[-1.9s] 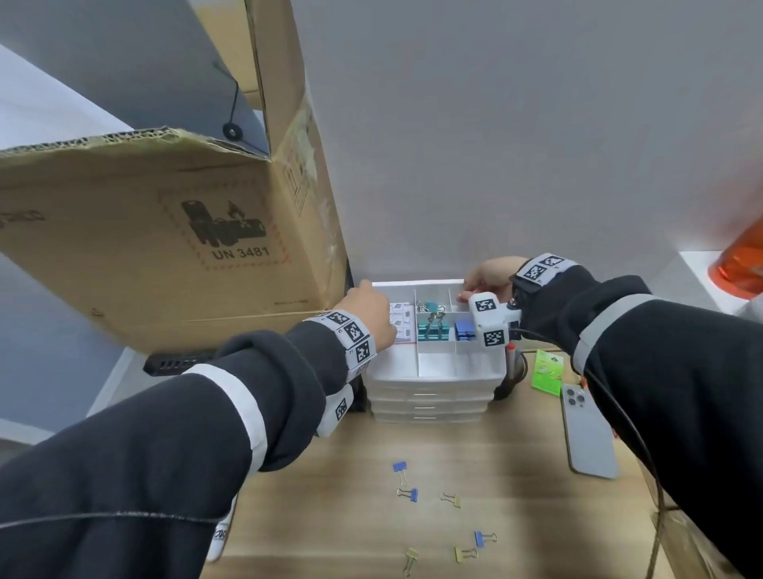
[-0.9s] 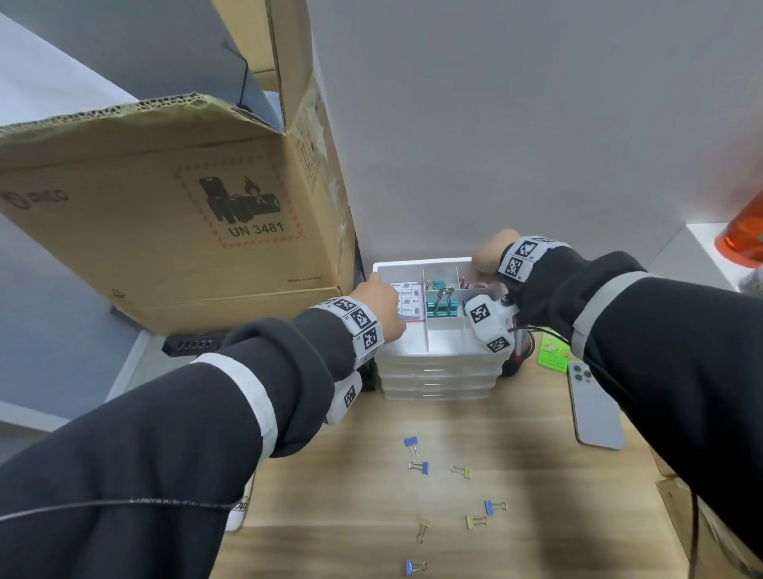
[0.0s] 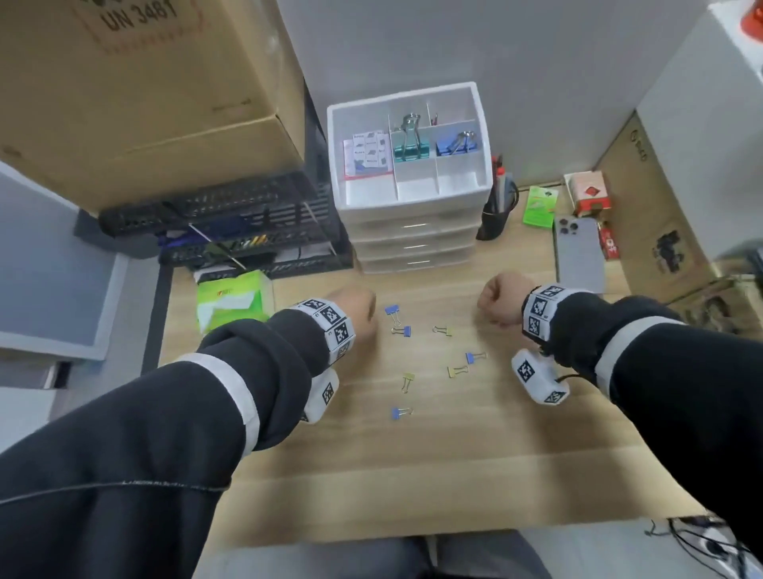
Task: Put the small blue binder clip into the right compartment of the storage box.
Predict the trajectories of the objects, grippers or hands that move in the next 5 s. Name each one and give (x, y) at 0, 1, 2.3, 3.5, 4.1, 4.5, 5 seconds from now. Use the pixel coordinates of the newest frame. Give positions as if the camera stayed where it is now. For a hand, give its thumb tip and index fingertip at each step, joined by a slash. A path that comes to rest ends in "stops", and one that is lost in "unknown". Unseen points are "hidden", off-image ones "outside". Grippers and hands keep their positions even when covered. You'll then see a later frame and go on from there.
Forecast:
small blue binder clip: (473, 357) (469, 338) hidden hidden (416, 330) (435, 282) (428, 252)
left hand: (363, 317)/(361, 320) (402, 332)/(404, 329) (388, 299)/(382, 290) (324, 364)/(325, 363) (404, 302)/(403, 312) (423, 263)/(436, 256) (411, 231)/(417, 221)
right hand: (487, 311)/(482, 313) (473, 342)/(469, 338) (476, 329)/(472, 338) (376, 392)/(384, 391) (402, 302)/(395, 324) (423, 260)/(413, 277) (404, 236)/(403, 248)

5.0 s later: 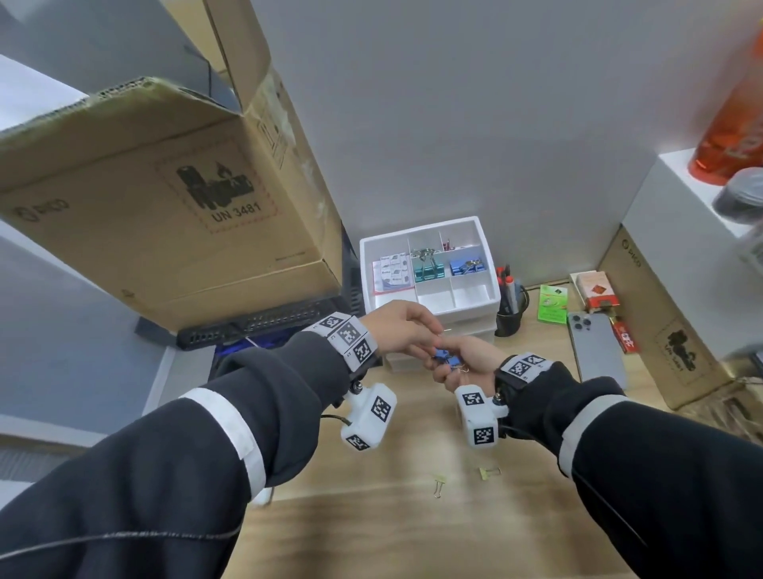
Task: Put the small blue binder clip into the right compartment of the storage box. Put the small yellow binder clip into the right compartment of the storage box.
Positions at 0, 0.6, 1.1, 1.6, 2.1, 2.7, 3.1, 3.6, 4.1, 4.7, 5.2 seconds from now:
small blue binder clip: (449, 358) (440, 292) (437, 297) stops
small yellow binder clip: (473, 429) (473, 429) (473, 429) (473, 429) (473, 429) (473, 429) (472, 428) (470, 427) (457, 410) (454, 331) (469, 294)
small yellow binder clip: (439, 485) (439, 485) (439, 485) (439, 485) (439, 485) (435, 473) (433, 465) (431, 455) hidden hidden hidden
left hand: (432, 345)/(437, 336) (376, 309)/(374, 293) (377, 310)/(369, 310) (379, 325)/(372, 332) (409, 434)/(409, 434) (447, 479)/(433, 468) (424, 459)/(429, 460) (425, 448)/(427, 452) (447, 410)/(444, 401) (399, 304)/(396, 304) (383, 313)/(376, 301)
right hand: (427, 346)/(427, 357) (431, 286)/(430, 284) unknown

